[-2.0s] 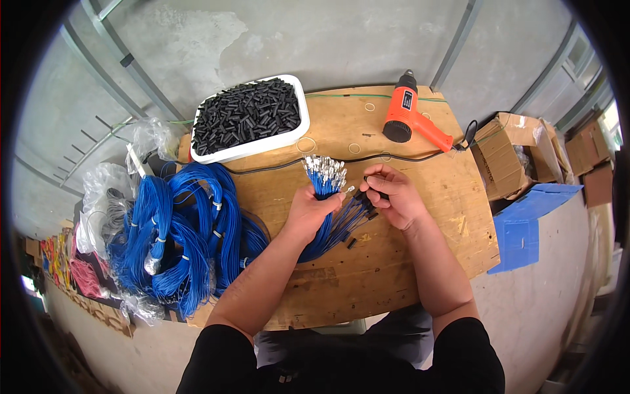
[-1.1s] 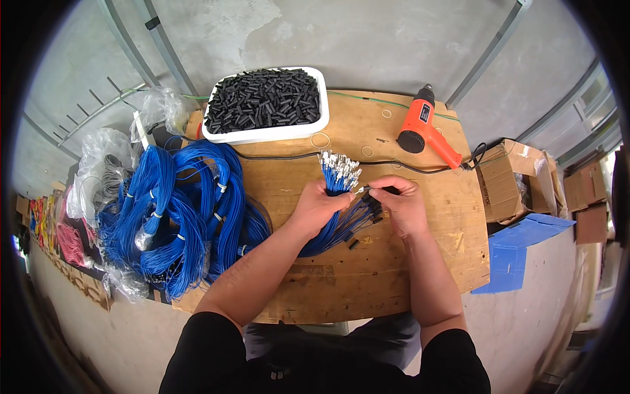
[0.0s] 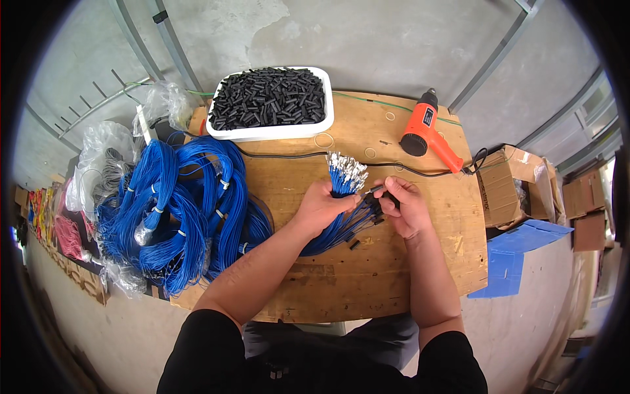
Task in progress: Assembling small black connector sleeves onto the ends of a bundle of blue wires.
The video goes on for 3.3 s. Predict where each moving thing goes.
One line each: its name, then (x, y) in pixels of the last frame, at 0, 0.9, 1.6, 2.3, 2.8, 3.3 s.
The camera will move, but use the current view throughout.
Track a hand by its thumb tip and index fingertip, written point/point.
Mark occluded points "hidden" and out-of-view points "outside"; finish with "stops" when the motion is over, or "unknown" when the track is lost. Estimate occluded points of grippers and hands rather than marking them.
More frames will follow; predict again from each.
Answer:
right hand: (387, 181)/(378, 181) (381, 186)/(375, 189) (366, 248)/(362, 242) (394, 188)/(391, 182) (375, 191)/(372, 187) (372, 194)/(371, 192)

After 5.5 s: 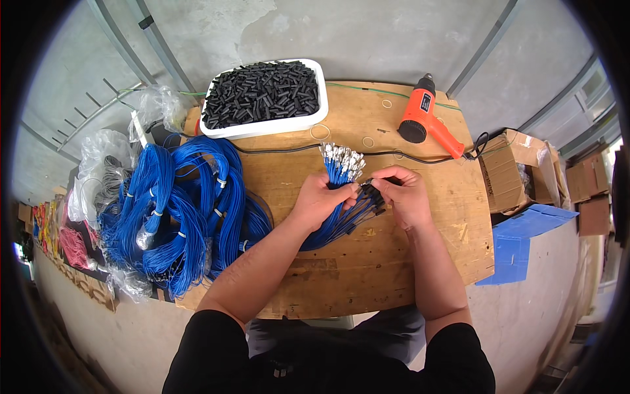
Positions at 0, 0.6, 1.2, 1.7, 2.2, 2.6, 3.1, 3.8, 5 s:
handful of black sleeves: (393, 181) (389, 197) (404, 191) hidden hidden hidden hidden (397, 180) (393, 183)
right hand: (375, 182)/(374, 176) (381, 175)/(374, 177) (395, 168)/(386, 166) (368, 237)/(364, 232) (362, 230)/(357, 226) (368, 229)/(366, 221) (364, 233)/(364, 227) (380, 181)/(378, 177) (376, 181)/(376, 175)

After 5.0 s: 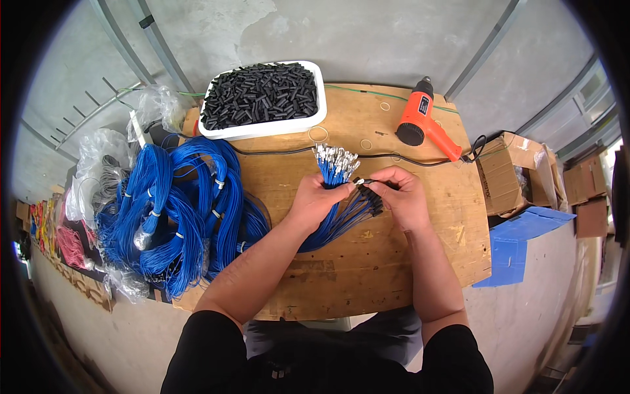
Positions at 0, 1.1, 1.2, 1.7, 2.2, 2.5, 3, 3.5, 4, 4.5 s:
left hand: (351, 186)/(351, 184) (353, 190)/(353, 186) (352, 191)/(353, 187) (354, 193)/(353, 191) (355, 192)/(356, 190) (355, 193)/(356, 189) (355, 197)/(353, 190) (355, 203)/(351, 198) (358, 204)/(354, 200) (354, 203)/(350, 196)
right hand: (373, 184)/(374, 177) (375, 181)/(375, 177) (379, 179)/(375, 176) (380, 178)/(374, 181) (386, 173)/(381, 177) (386, 173)/(384, 175) (370, 182)/(368, 181) (371, 179)/(369, 180) (360, 196)/(358, 197) (358, 198)/(357, 198)

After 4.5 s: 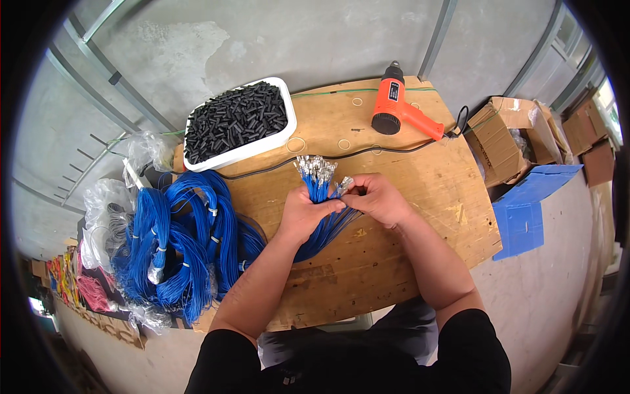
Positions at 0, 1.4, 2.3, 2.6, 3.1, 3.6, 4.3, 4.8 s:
handful of black sleeves: hidden (374, 179) (379, 184) (384, 179) (396, 176) (381, 189) (374, 177) (373, 178)
left hand: (340, 204)/(335, 199) (338, 196)/(338, 191) stops
right hand: (343, 199)/(342, 200) (355, 181)/(354, 182) (368, 172)/(367, 164) (374, 165)/(371, 158) (387, 158)/(387, 151) (365, 174)/(360, 169) (356, 183)/(356, 175) (356, 183)/(355, 179)

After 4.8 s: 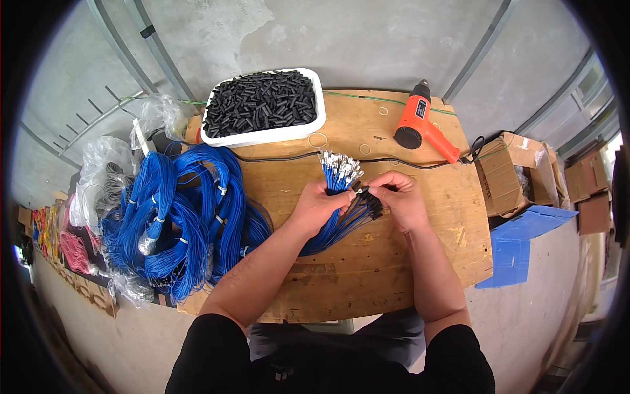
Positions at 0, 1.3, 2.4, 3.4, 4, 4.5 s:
handful of black sleeves: (390, 187) (385, 204) (388, 186) (399, 186) (404, 184) (399, 195)
right hand: (373, 189)/(373, 185) (374, 184)/(368, 187) (372, 189)/(371, 182) (400, 166)/(393, 168) (400, 175)/(398, 162) (391, 174)/(389, 168)

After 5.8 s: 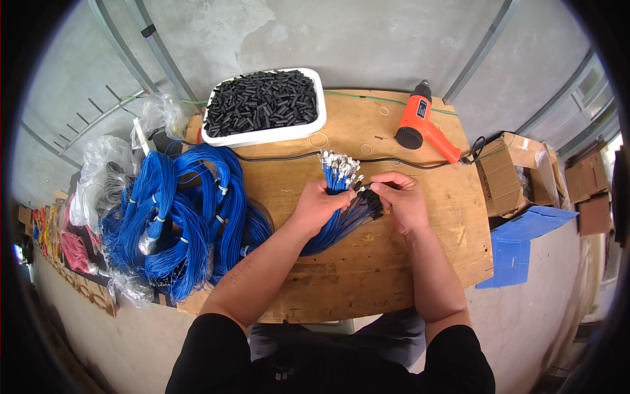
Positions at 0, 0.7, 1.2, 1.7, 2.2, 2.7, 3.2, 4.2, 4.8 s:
handful of black sleeves: (392, 185) (394, 185) (388, 199) (390, 194) (393, 188) (397, 192) (398, 195) (392, 185) (392, 186)
right hand: (374, 186)/(373, 180) (376, 185)/(374, 178) (381, 177)/(376, 183) (385, 175)/(384, 179) (374, 186)/(373, 186) (391, 177)/(388, 172) (391, 173)/(388, 168) (375, 185)/(373, 180) (375, 189)/(373, 184)

